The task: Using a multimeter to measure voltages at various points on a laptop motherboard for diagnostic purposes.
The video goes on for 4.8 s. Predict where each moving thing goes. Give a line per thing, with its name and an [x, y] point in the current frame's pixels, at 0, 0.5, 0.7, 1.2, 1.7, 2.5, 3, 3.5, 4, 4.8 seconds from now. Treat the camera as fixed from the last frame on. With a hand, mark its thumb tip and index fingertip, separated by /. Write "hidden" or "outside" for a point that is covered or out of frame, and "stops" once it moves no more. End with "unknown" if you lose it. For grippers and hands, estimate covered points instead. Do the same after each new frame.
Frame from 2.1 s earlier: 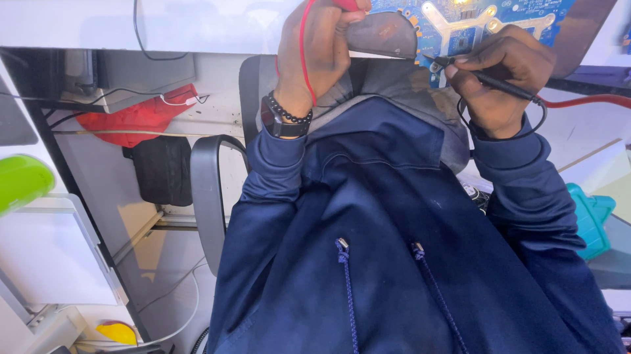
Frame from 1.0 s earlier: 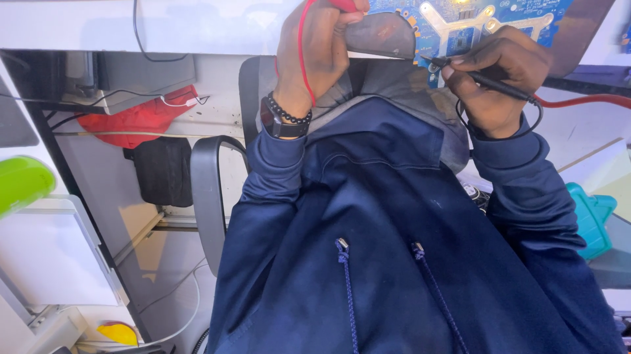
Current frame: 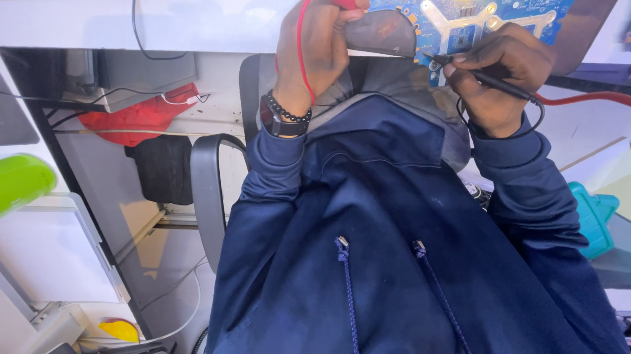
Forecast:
red multimeter probe: [345, 3] [341, 1] [342, 2] [342, 2] [341, 3] [342, 3] [343, 3] [342, 2] outside [320, 13]
black multimeter probe: [485, 79] [485, 79] [485, 79] [486, 79] [488, 83] [483, 80] [486, 81] [485, 80] [540, 72] outside
left hand: [334, 21]/[357, 13] [339, 11]/[357, 12] [334, 17]/[354, 13] [336, 14]/[354, 13] [339, 12]/[356, 14] [339, 13]/[358, 12] [340, 11]/[359, 15] [336, 16]/[358, 12] [340, 9]/[357, 7] [330, 19]/[350, 17]
right hand: [449, 57]/[462, 65] [449, 59]/[460, 65] [450, 59]/[460, 65] [450, 59]/[462, 65] [450, 59]/[464, 68] [449, 58]/[460, 68] [450, 61]/[463, 65] [450, 59]/[460, 67] [507, 50]/[525, 49] outside

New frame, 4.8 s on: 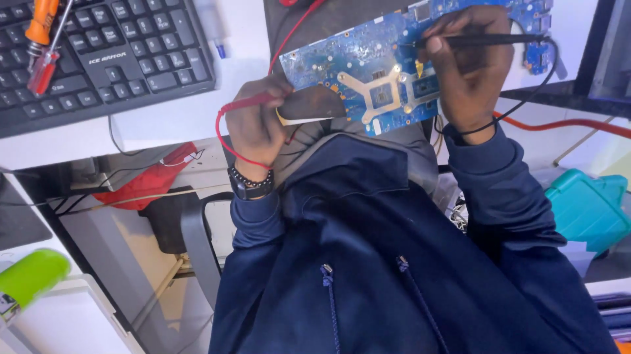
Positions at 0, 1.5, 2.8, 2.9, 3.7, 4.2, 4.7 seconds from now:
black multimeter probe: [480, 40] [484, 42] [480, 46] [479, 46] [477, 46] [477, 45] [472, 51]
right hand: [434, 35]/[453, 32] [435, 39]/[453, 46] [431, 39]/[449, 50] [432, 38]/[450, 49] [431, 41]/[448, 50] stops

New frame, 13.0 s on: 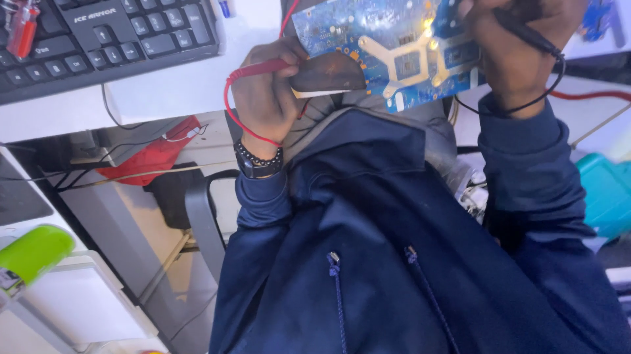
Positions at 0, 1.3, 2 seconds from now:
black multimeter probe: [521, 29] [491, 26] [492, 31]
right hand: outside/[489, 14] [435, 1]/[451, 13] [437, 14]/[457, 26]

